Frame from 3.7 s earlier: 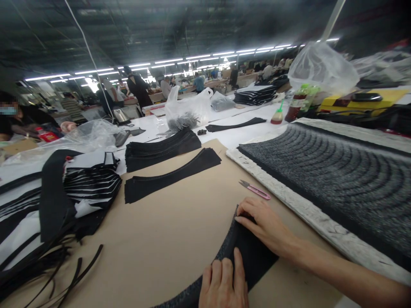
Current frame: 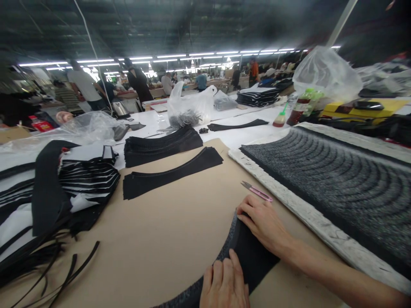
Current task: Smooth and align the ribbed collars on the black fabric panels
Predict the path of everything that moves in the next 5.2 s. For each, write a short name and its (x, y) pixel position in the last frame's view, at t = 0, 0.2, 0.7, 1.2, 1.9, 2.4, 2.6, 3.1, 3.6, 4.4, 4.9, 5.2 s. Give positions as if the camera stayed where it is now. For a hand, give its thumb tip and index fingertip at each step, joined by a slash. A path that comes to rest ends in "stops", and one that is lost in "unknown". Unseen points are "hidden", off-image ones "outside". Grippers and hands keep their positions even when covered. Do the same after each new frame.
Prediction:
curved black fabric panel: (222, 279) (213, 291) (201, 302) outside outside outside outside outside outside outside outside outside
left hand: (240, 273)/(233, 253) (241, 271)/(233, 251) (232, 284)/(232, 265) outside outside outside outside outside outside outside outside outside
right hand: (242, 213)/(240, 218) (242, 224)/(235, 229) unknown

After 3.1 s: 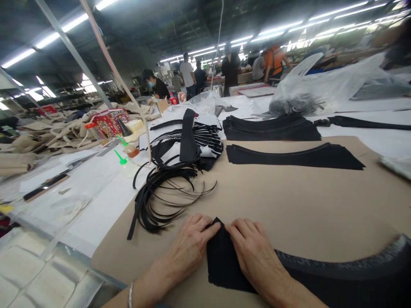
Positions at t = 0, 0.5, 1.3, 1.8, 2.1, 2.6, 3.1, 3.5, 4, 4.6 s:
curved black fabric panel: (286, 274) (283, 273) (286, 274) (313, 282) stops
left hand: (208, 233)/(222, 226) (204, 226)/(217, 222) (195, 223)/(212, 217) (231, 238)/(242, 232) (230, 237)/(239, 239) (234, 237)/(249, 243) (236, 239)/(246, 243) (232, 248)/(246, 243) (226, 250)/(242, 242) (222, 243)/(238, 237)
right hand: (236, 237)/(224, 231) (236, 239)/(222, 225) (236, 242)/(214, 217) (247, 249)/(243, 234) (253, 247)/(251, 244) (254, 249)/(251, 246) (261, 252)/(250, 251) (260, 257)/(250, 250) (261, 257)/(246, 246) (264, 253)/(248, 244)

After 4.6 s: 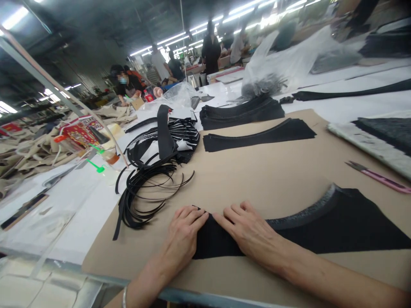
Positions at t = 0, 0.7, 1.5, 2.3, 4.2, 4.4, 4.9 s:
left hand: (197, 223)/(210, 215) (225, 227)/(238, 226) (233, 238)/(247, 228) (248, 234)/(261, 233) unknown
right hand: (231, 224)/(218, 219) (250, 227)/(247, 224) (261, 231)/(260, 229) (272, 233)/(269, 230) unknown

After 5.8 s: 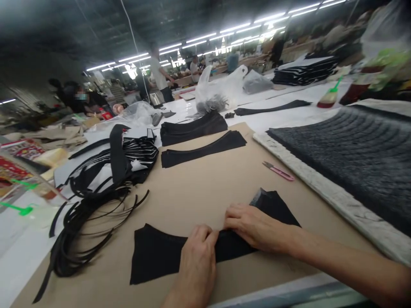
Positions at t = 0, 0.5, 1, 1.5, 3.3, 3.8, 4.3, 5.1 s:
curved black fabric panel: (209, 250) (209, 250) (210, 251) (210, 249) (211, 249) (211, 249) (194, 255) (189, 257)
left hand: (210, 241)/(221, 238) (213, 247)/(221, 229) (214, 255)/(220, 233) (187, 253)/(194, 235) (146, 242)/(145, 225) (148, 236)/(141, 224) (126, 233)/(126, 220) (196, 245)/(204, 240)
right hand: (233, 229)/(229, 236) (233, 236)/(226, 233) (235, 234)/(229, 238) (235, 233)/(222, 240) (241, 232)/(216, 240) (236, 230)/(213, 227) (217, 242)/(214, 236) (216, 237)/(211, 240)

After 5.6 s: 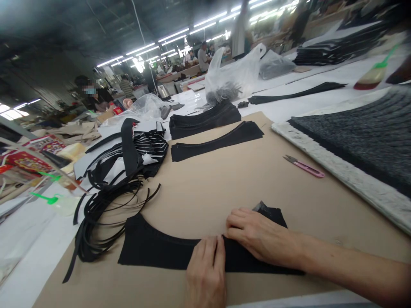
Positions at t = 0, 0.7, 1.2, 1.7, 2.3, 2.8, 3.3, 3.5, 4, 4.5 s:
left hand: (211, 255)/(223, 239) (223, 261)/(225, 241) (228, 243)/(233, 231) (232, 244)/(245, 232) (238, 240)/(245, 227) (244, 235)/(257, 224) (244, 239)/(256, 223) (244, 238)/(256, 221) (245, 239)/(259, 218) (246, 238)/(262, 215)
right hand: (234, 235)/(232, 243) (239, 242)/(234, 245) (250, 236)/(242, 225) (255, 228)/(254, 234) (260, 229)/(250, 223) (265, 220)/(261, 223) (268, 218)/(267, 222) (269, 218)/(269, 222) (273, 215)/(277, 220) (278, 213)/(276, 218)

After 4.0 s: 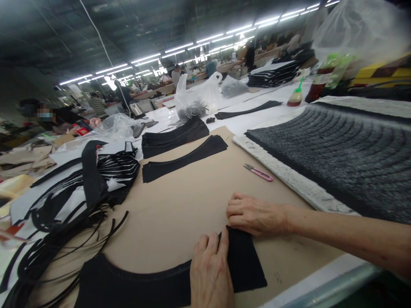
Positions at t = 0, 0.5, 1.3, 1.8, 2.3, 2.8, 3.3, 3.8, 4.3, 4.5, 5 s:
curved black fabric panel: (168, 287) (169, 285) (169, 287) (168, 288) (172, 289) (173, 293) (176, 291) (178, 288) (174, 289) (176, 289) (172, 291)
left hand: (213, 255)/(226, 229) (215, 254)/(227, 227) (219, 250)/(229, 226) (216, 269)/(221, 243) (221, 271)/(220, 247) (164, 279)/(175, 258) (169, 297)/(176, 269) (168, 293)/(175, 266) (158, 294)/(170, 277) (163, 307)/(177, 277) outside/(175, 278)
right hand: (234, 225)/(238, 229) (238, 223)/(238, 227) (250, 221)/(229, 225) (244, 231)/(222, 230) (234, 241)/(216, 244) (226, 242)/(204, 244) (205, 267)/(178, 266) (205, 273)/(179, 279) (193, 272)/(179, 280) (194, 274)/(184, 281) (187, 263)/(184, 276)

